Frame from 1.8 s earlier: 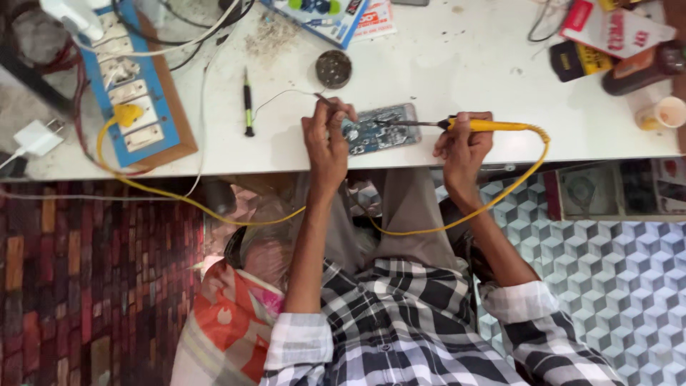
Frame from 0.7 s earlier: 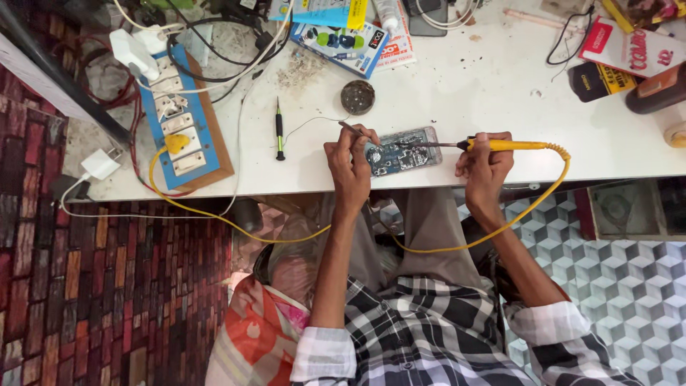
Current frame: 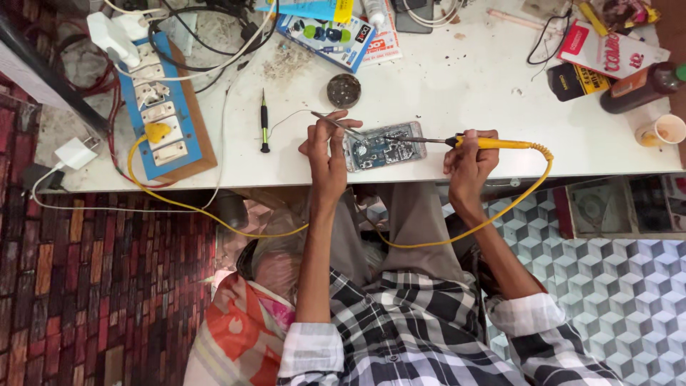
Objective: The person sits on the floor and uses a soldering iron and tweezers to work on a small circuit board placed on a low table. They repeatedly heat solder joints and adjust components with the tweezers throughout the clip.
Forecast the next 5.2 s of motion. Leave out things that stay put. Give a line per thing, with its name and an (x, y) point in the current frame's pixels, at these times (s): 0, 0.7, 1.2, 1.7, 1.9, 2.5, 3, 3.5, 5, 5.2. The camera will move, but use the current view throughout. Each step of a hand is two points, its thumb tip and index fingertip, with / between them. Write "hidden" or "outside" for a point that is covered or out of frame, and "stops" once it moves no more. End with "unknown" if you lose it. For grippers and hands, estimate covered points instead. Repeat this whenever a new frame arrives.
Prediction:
yellow soldering iron: (473, 143) (471, 143) (472, 142) (470, 142) (469, 142) (470, 143) (468, 141) (470, 141) (487, 137) (486, 136)
metal tweezers: (337, 124) (345, 129) (347, 126) (348, 126) (353, 125) (346, 121) (361, 122) stops
left hand: (341, 124)/(346, 112) (347, 132)/(352, 120) (353, 131)/(358, 124) (351, 131)/(357, 118) (359, 133)/(363, 116) (362, 127)/(360, 115) (365, 126)/(374, 124) stops
right hand: (472, 131)/(471, 140) (472, 132)/(469, 141) (473, 131)/(470, 141) (471, 131)/(467, 142) (470, 130)/(467, 140) (469, 131)/(469, 140) (467, 129)/(468, 140) (470, 129)/(470, 140) (487, 121)/(483, 135) (486, 124)/(484, 135)

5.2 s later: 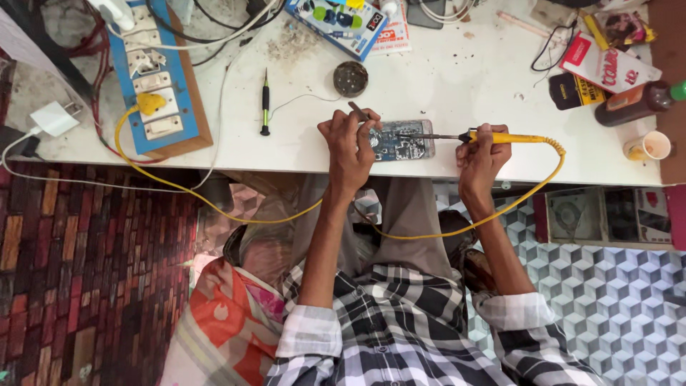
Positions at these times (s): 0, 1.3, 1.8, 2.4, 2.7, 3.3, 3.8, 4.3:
metal tweezers: (363, 115) (361, 121) (359, 116) (367, 128) (364, 131) (364, 130) (356, 130) (353, 128)
left hand: (370, 123)/(377, 120) (366, 128)/(371, 112) (372, 128)/(373, 114) (373, 136)/(380, 126) (364, 143)/(372, 125) (362, 148)/(367, 134) (361, 142)/(364, 138) (364, 135)/(367, 123)

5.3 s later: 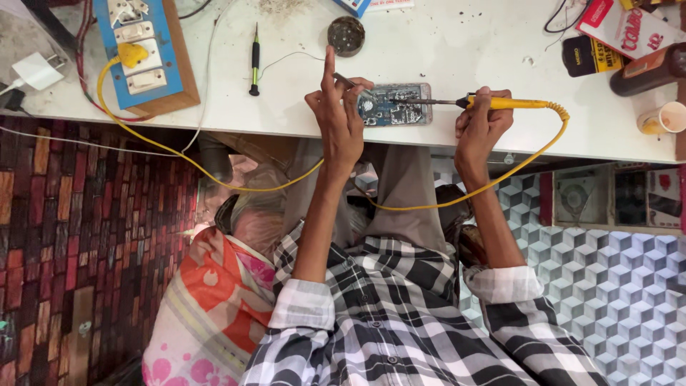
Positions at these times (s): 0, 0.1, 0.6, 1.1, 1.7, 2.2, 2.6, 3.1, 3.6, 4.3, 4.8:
metal tweezers: (349, 85) (348, 83) (358, 89) (343, 90) (360, 83) (372, 89) (366, 90) stops
left hand: (354, 87)/(333, 51) (354, 83)/(318, 51) (360, 92)/(343, 62) (350, 96)/(314, 69) (372, 89)/(344, 53) (374, 89)/(369, 61) (365, 92)/(360, 59) (359, 90)/(342, 58) (358, 91)/(340, 59) (365, 96)/(348, 55) (362, 96)/(341, 58)

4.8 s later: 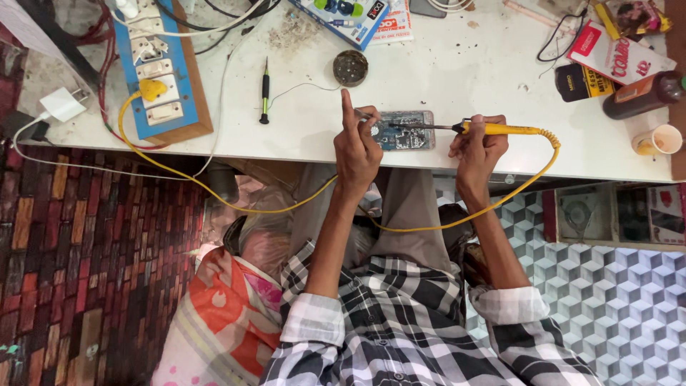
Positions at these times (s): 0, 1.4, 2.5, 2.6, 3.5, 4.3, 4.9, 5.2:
metal tweezers: (367, 117) (366, 114) (376, 117) (381, 118) (391, 116) (394, 120) stops
left hand: (363, 121)/(343, 87) (370, 117)/(350, 85) (375, 127)/(358, 89) (377, 126)/(369, 97) (372, 119)/(389, 87) (382, 120)/(391, 97) (378, 130)/(390, 105) (380, 131)/(390, 110)

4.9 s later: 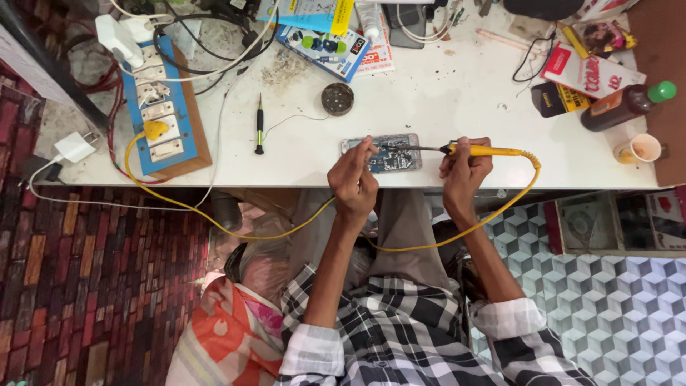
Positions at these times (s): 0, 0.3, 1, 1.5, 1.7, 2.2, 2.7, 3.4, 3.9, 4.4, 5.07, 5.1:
metal tweezers: (372, 149) (371, 150) (371, 149) (365, 151) (365, 149) (366, 152) (364, 150) (360, 149) (358, 146) (362, 147) (361, 141) (362, 141)
left hand: (360, 156)/(367, 133) (362, 157)/(367, 138) (359, 161)/(366, 138) (353, 159)/(354, 136) (353, 159)/(353, 134) (351, 162)/(351, 134) (347, 159)/(345, 129) (346, 159)/(342, 131) (344, 157)/(340, 130) (347, 155)/(343, 130) (354, 143)/(340, 118) (352, 144)/(338, 118)

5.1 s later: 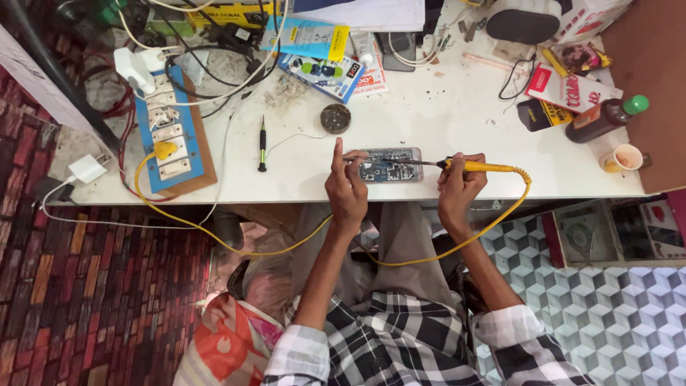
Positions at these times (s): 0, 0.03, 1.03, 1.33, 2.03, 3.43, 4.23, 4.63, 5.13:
metal tweezers: (359, 159) (359, 159) (360, 160) (358, 161) (352, 161) (348, 160) stops
left hand: (353, 161)/(338, 138) (351, 162)/(337, 138) (356, 160)/(345, 136) (355, 161)/(345, 138) (347, 166)/(332, 140) (345, 161)/(327, 139) stops

